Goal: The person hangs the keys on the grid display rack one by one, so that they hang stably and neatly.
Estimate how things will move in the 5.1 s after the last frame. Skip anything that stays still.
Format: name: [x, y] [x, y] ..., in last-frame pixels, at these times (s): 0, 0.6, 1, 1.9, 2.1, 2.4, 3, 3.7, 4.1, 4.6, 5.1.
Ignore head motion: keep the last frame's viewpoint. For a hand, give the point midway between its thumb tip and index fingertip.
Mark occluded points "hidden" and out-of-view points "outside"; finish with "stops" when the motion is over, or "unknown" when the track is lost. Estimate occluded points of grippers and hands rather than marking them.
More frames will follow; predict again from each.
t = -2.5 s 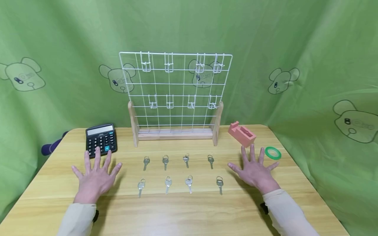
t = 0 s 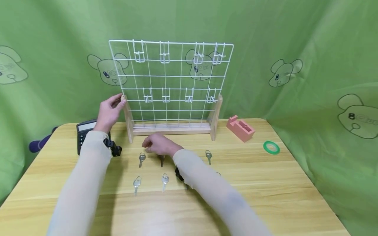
silver key with ring: [142, 159] [142, 159] [143, 160] [142, 156] [142, 153] [144, 150] [145, 141] [149, 130] [150, 126] [148, 116] [147, 106]
right hand: [155, 148] [151, 152] [154, 153] [152, 149] [152, 147] [153, 145] [155, 136] [158, 124] [159, 119] [157, 109] [157, 99]

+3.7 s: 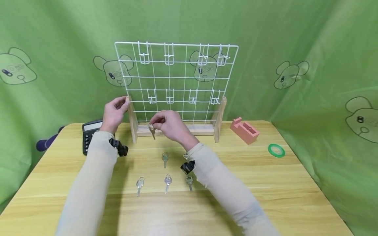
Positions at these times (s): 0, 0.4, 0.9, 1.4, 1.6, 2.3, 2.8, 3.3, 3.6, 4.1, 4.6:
silver key with ring: [152, 131] [154, 126] [152, 117] [151, 107] [152, 104] [149, 95] [147, 82] [142, 74] [142, 67] [144, 65] [145, 64]
right hand: [162, 125] [163, 120] [161, 110] [161, 100] [161, 96] [159, 85] [156, 75] [153, 64] [153, 58] [155, 60] [159, 81]

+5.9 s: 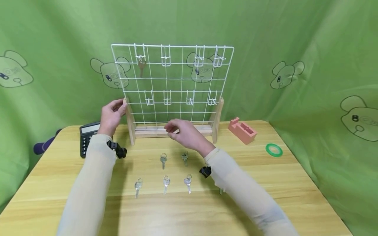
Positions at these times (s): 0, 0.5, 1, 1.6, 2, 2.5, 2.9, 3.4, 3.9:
silver key with ring: [163, 160] [163, 160] [163, 160] [163, 160] [163, 161] [166, 162] [167, 159] [165, 153] [164, 149]
right hand: [176, 132] [176, 146] [173, 152] [173, 153] [174, 153] [174, 155] [175, 151] [175, 147] [175, 141]

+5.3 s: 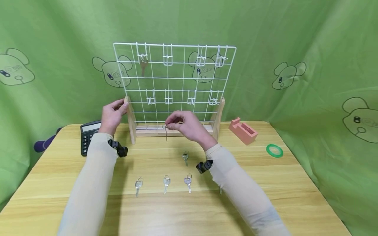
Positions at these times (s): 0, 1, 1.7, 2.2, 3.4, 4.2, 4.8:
silver key with ring: [166, 132] [169, 115] [169, 100] [170, 89] [168, 68] stops
right hand: [177, 125] [179, 107] [179, 93] [181, 80] [182, 59] [183, 65] [187, 93]

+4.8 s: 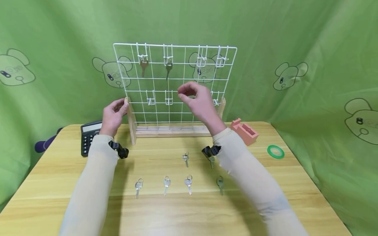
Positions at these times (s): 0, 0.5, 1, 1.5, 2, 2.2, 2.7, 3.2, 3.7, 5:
silver key with ring: [186, 159] [186, 159] [186, 159] [186, 159] [186, 159] [186, 159] [186, 158] [187, 158] [188, 155] [194, 144]
right hand: [188, 94] [195, 115] [200, 130] [200, 143] [198, 151] [197, 152] [197, 153] [198, 152] [198, 149] [203, 139]

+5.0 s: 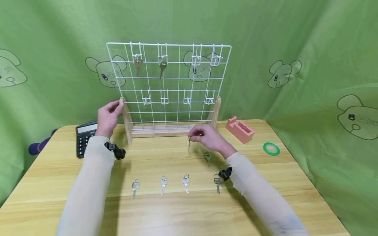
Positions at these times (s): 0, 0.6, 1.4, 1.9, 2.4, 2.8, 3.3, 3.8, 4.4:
silver key with ring: [190, 143] [191, 137] [191, 125] [194, 118] [195, 110] [196, 103] [197, 89] [199, 76] [198, 69]
right hand: [199, 138] [201, 131] [202, 118] [205, 111] [206, 103] [207, 95] [209, 80] [212, 67] [211, 59]

